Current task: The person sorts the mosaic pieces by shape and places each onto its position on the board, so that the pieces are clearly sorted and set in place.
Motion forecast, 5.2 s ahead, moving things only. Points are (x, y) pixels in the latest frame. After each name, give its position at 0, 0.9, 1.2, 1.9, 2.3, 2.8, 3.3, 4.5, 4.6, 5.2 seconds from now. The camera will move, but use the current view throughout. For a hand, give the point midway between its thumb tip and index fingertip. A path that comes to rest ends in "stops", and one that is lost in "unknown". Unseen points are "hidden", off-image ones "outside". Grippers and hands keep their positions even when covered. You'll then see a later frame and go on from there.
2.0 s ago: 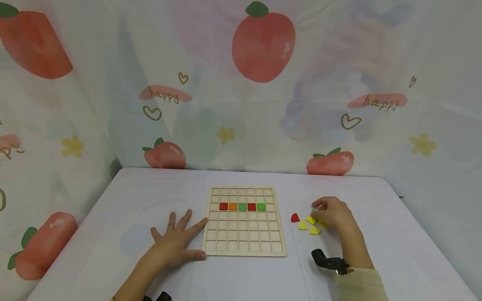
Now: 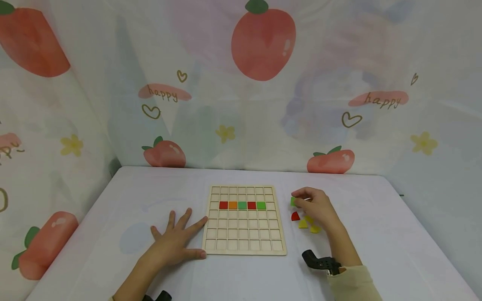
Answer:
green square tile: (294, 201) (286, 199) (282, 198) (275, 195) (272, 198) (272, 201) (272, 205) stops
right hand: (302, 197) (293, 194) (290, 194) (283, 191) (280, 195) (279, 197) (281, 199) (281, 199) stops

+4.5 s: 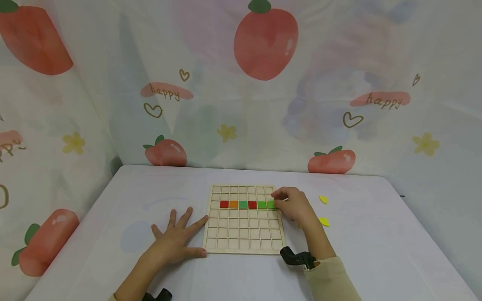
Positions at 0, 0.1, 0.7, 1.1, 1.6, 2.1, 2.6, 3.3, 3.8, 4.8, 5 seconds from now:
red quarter-circle tile: (295, 217) (295, 217) (295, 217) (295, 217) (295, 217) (295, 217) (295, 217) hidden hidden (273, 202) (269, 204)
right hand: (282, 198) (282, 198) (285, 196) (290, 195) (296, 196) (301, 202) (300, 207) (298, 210) (295, 206) (281, 198) (277, 199)

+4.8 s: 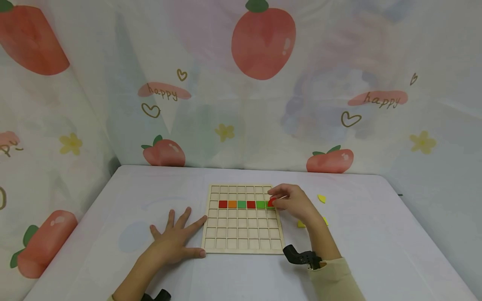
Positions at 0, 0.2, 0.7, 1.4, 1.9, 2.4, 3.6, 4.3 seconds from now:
red quarter-circle tile: (272, 201) (268, 204) (259, 207) (246, 210) (236, 212) (229, 213) (223, 214) (221, 213)
right hand: (279, 197) (276, 199) (267, 203) (254, 206) (244, 207) (237, 208) (231, 209) (229, 208)

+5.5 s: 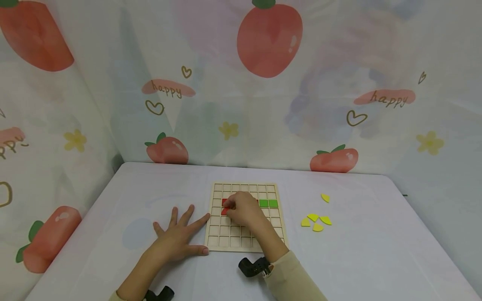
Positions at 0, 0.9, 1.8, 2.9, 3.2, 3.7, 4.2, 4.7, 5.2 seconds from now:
yellow quarter-circle tile: (325, 198) (325, 198) hidden hidden (324, 197) (326, 197) (321, 206) (319, 205) (308, 198)
right hand: (235, 209) (252, 203) (297, 196) (328, 191) (333, 192) (334, 197) (329, 204) (326, 205) (314, 195)

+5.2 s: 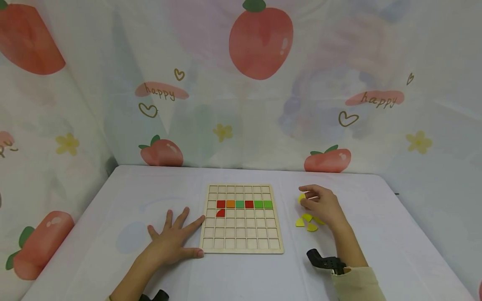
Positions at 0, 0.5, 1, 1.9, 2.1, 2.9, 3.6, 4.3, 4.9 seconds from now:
yellow quarter-circle tile: (302, 198) (293, 197) (284, 199) (269, 200) (264, 200) (247, 192) (240, 196) (240, 196) (233, 200)
right hand: (308, 195) (300, 194) (290, 197) (276, 199) (272, 198) (253, 189) (247, 194) (247, 195) (241, 198)

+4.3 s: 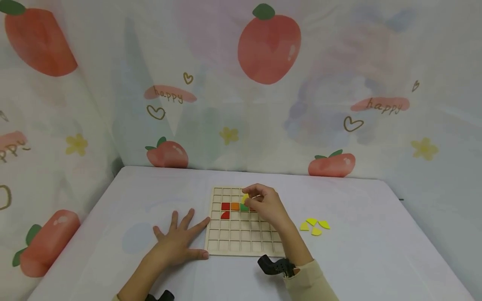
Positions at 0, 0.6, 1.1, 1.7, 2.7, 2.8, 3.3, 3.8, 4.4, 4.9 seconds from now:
yellow quarter-circle tile: (246, 198) (238, 202) (237, 206) (235, 209) (234, 214) stops
right hand: (252, 197) (245, 200) (245, 203) (243, 207) (243, 210) (243, 211) (244, 212) (243, 214) (252, 206) (268, 204)

